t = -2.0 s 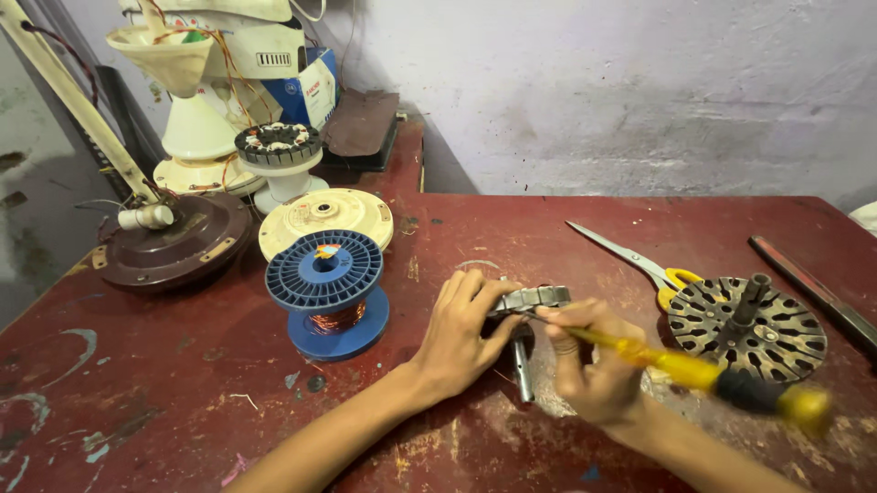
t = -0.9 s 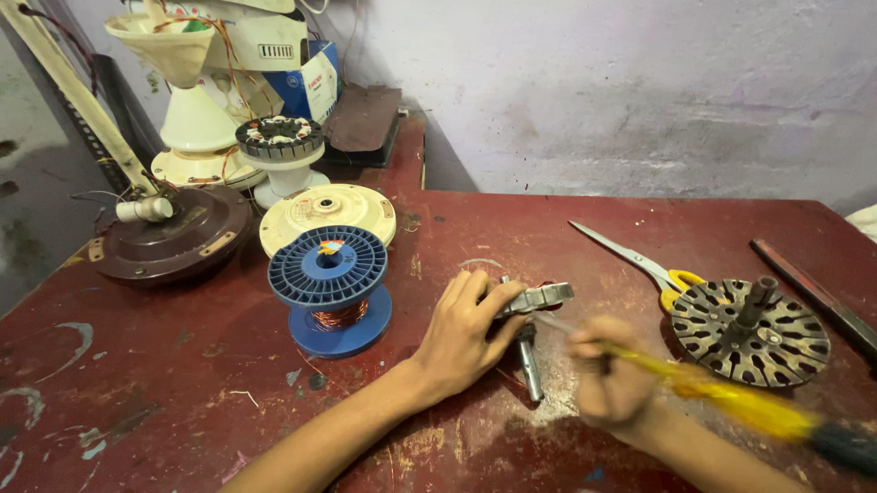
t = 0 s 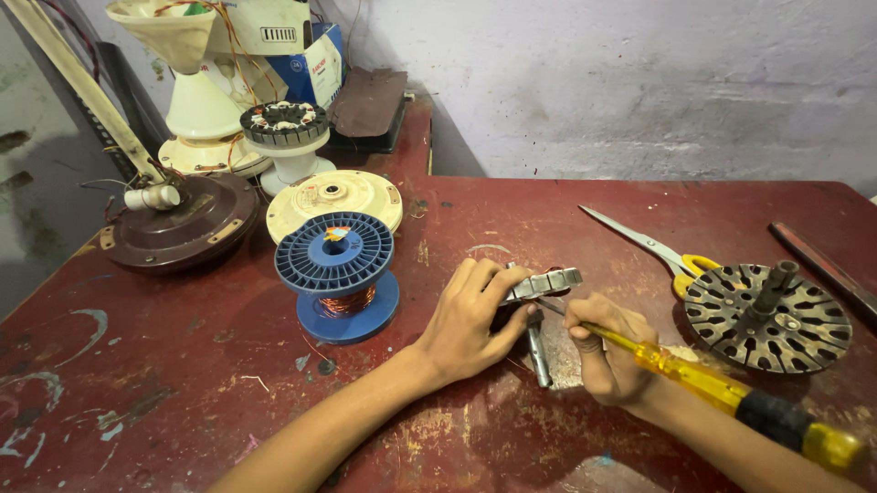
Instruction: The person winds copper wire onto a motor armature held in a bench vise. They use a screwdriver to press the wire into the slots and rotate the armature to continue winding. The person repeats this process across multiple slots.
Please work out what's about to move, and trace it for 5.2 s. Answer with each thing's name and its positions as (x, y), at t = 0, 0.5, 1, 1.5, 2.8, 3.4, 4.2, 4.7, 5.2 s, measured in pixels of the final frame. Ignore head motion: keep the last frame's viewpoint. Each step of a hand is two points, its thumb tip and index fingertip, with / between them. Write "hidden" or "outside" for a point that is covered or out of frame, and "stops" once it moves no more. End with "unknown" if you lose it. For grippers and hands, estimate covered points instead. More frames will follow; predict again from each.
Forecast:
yellow and black screwdriver: (669, 366) (664, 362) (659, 362) (664, 353) (724, 304) (579, 280) (583, 294) stops
thin copper wire strand: hidden hidden hidden hidden (675, 484) (675, 484) (535, 372) (560, 253) (559, 252)
left hand: (529, 312)/(526, 278) (543, 318)/(525, 273) (542, 311)/(517, 282) (544, 309)/(519, 283) (533, 313)/(522, 268) (511, 319)/(518, 270) (506, 318)/(518, 271) (506, 326)/(520, 275) (525, 338)/(542, 318)
right hand: (576, 321)/(572, 321) (575, 317)/(568, 316) (569, 317)/(561, 317) (574, 313)/(566, 314) (626, 289)/(609, 302) (609, 309)/(618, 312) (567, 377)/(566, 377) (568, 250)/(559, 259) (557, 230)/(548, 231)

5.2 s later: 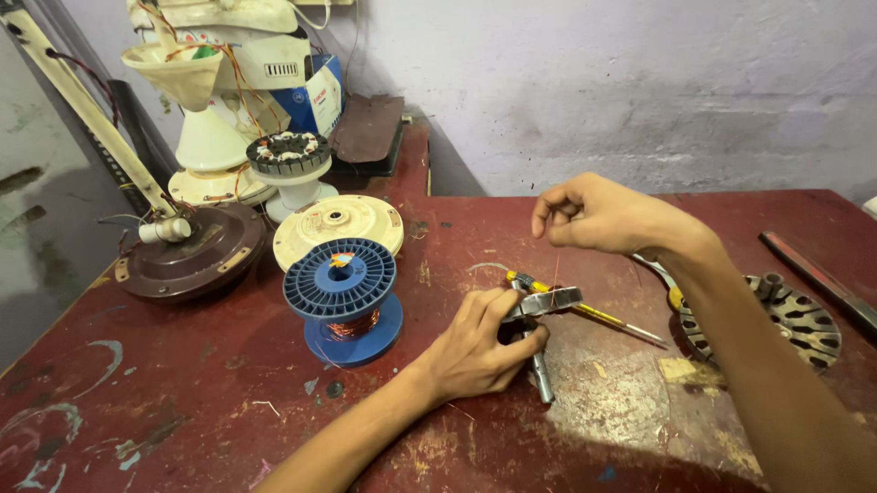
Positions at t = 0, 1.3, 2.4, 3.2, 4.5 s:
thin copper wire strand: (556, 267) (487, 440) (480, 442) (451, 418) hidden
left hand: (529, 352)/(544, 332) (519, 331)/(514, 288) (499, 333)/(520, 290) (525, 344)/(524, 288) (496, 359)/(518, 290)
right hand: (554, 245)/(546, 246) (542, 301)/(523, 290) (539, 378)/(538, 369) outside/(497, 483) (468, 481)/(482, 468)

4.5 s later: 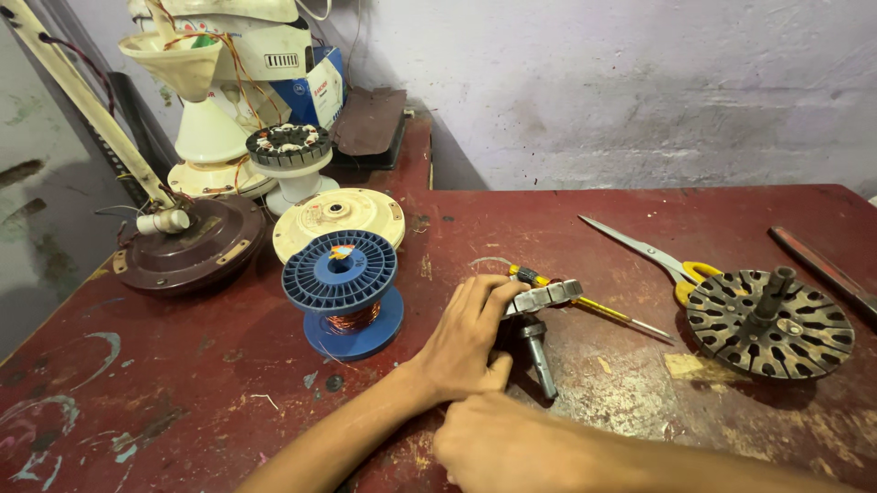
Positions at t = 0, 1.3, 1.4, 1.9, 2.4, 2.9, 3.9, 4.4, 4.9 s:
yellow and black screwdriver: (591, 304) (591, 304) (591, 304) (585, 299) (640, 195) (686, 338) (609, 337) (603, 339) (581, 357)
left hand: (498, 355)/(521, 285) (485, 344)/(515, 279) (486, 343)/(517, 280) (498, 340)/(514, 279) (521, 335)/(511, 284) (528, 318)/(518, 278) stops
right hand: (469, 477)/(483, 464) outside (551, 433)/(532, 411) (605, 328)/(605, 272) (639, 258)/(625, 253) (585, 321)/(579, 318) (557, 311)/(546, 311) (555, 312)/(544, 311) (558, 322)/(545, 312)

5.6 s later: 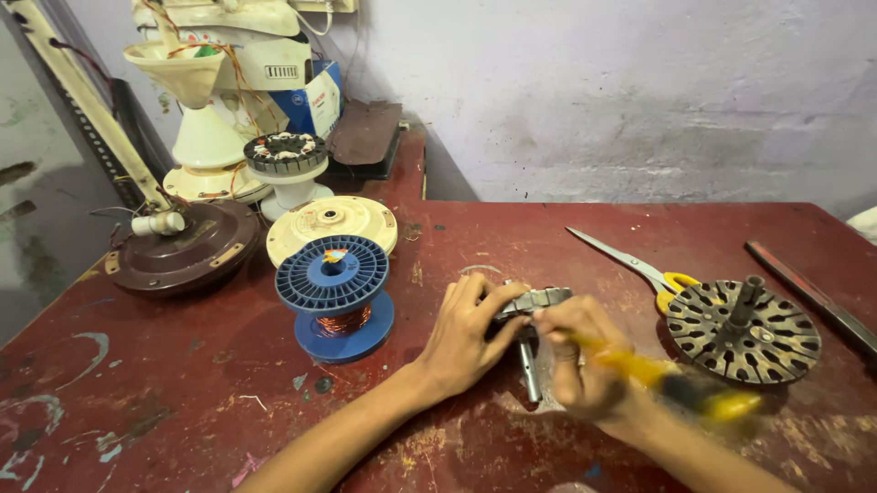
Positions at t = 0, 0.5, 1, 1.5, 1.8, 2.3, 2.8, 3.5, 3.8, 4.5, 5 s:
yellow and black screwdriver: (623, 362) (637, 358) (619, 205) (586, 275) (587, 283) (586, 289) (558, 267) stops
thin copper wire strand: (432, 471) (432, 471) hidden hidden hidden hidden (512, 470) (697, 426) (716, 389) (696, 409) (682, 411)
left hand: (520, 322)/(523, 290) (521, 323)/(521, 290) (526, 322)/(523, 289) (509, 329)/(513, 282) (496, 335)/(514, 283) (495, 337)/(509, 286) (497, 337)/(515, 287) (489, 339)/(509, 288) (491, 338)/(509, 285) (515, 348)/(541, 321) (514, 350)/(539, 317)
right hand: (557, 325)/(541, 321) (559, 328)/(554, 331) (617, 256)/(611, 261) (608, 292)/(608, 290) (607, 307)/(609, 307) (599, 311)/(620, 311) (514, 403)/(517, 396) (588, 334)/(592, 361) (620, 269)/(618, 300) (621, 277)/(586, 276) (605, 288)/(572, 273)

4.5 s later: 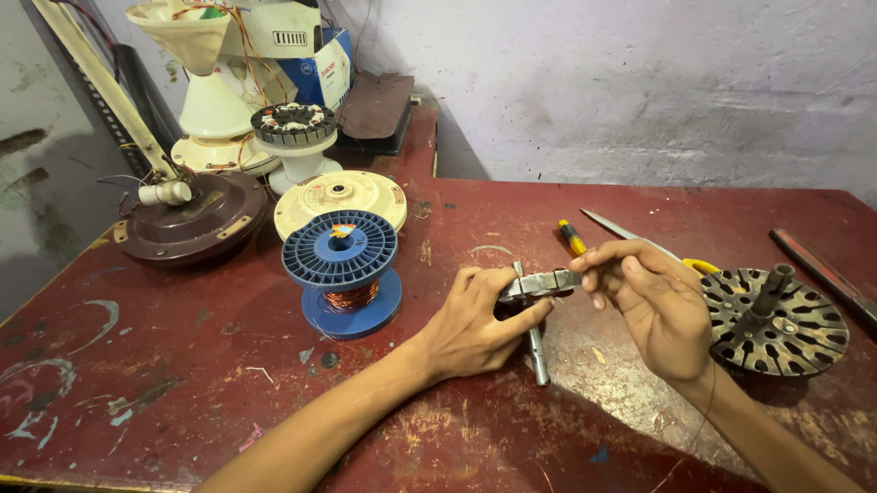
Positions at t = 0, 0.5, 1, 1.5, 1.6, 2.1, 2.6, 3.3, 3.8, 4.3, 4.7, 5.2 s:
thin copper wire strand: (710, 400) (697, 400) (472, 402) (490, 427) (491, 429) (554, 312) (460, 427) (595, 427) (617, 441) (573, 418) (562, 380) (564, 393)
left hand: (522, 330)/(550, 305) (521, 333)/(549, 301) (525, 317)/(525, 254) (518, 305)/(527, 264) (517, 306)/(524, 268) (505, 308)/(525, 273) (491, 319)/(524, 273) (489, 324)/(521, 273) (507, 324)/(521, 273) (516, 305)/(523, 272) (518, 311)/(523, 272) (514, 315)/(517, 277)
right hand: (636, 262)/(599, 260) (618, 273)/(585, 257) (556, 341)/(537, 272) (552, 319)/(559, 293) (573, 301)/(572, 290) (576, 297)/(574, 303) (534, 343)/(531, 335) (525, 334)/(522, 326) (517, 340)/(516, 341) (507, 402)/(510, 412) (508, 424)/(520, 434) (529, 442)/(540, 446)

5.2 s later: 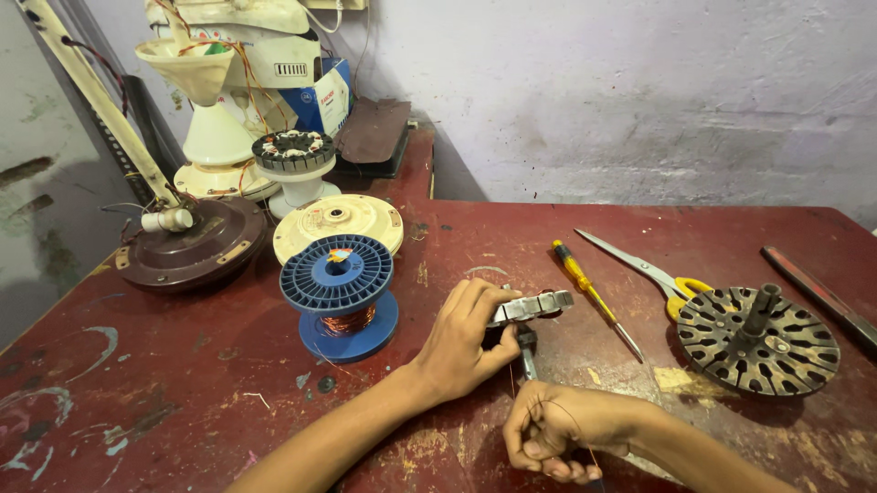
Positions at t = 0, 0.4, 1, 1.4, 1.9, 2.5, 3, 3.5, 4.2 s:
thin copper wire strand: (565, 414) (518, 384) (639, 319) (689, 385) (571, 308) (524, 316) (522, 320) (516, 344) (506, 366)
left hand: (512, 335)/(514, 297) (506, 343)/(517, 295) (518, 343)/(552, 331) (520, 354)/(550, 316) (514, 362)/(552, 321) (512, 322)/(524, 287) (508, 323)/(522, 287) (506, 321)/(518, 293) (513, 333)/(515, 297)
right hand: (529, 465)/(541, 470) (521, 444)/(533, 454) (600, 289)/(586, 278) (604, 283)/(575, 270) (574, 305)/(558, 287) (540, 342)/(528, 317) (546, 333)/(532, 315) (531, 348)/(520, 331) (528, 383)/(505, 374)

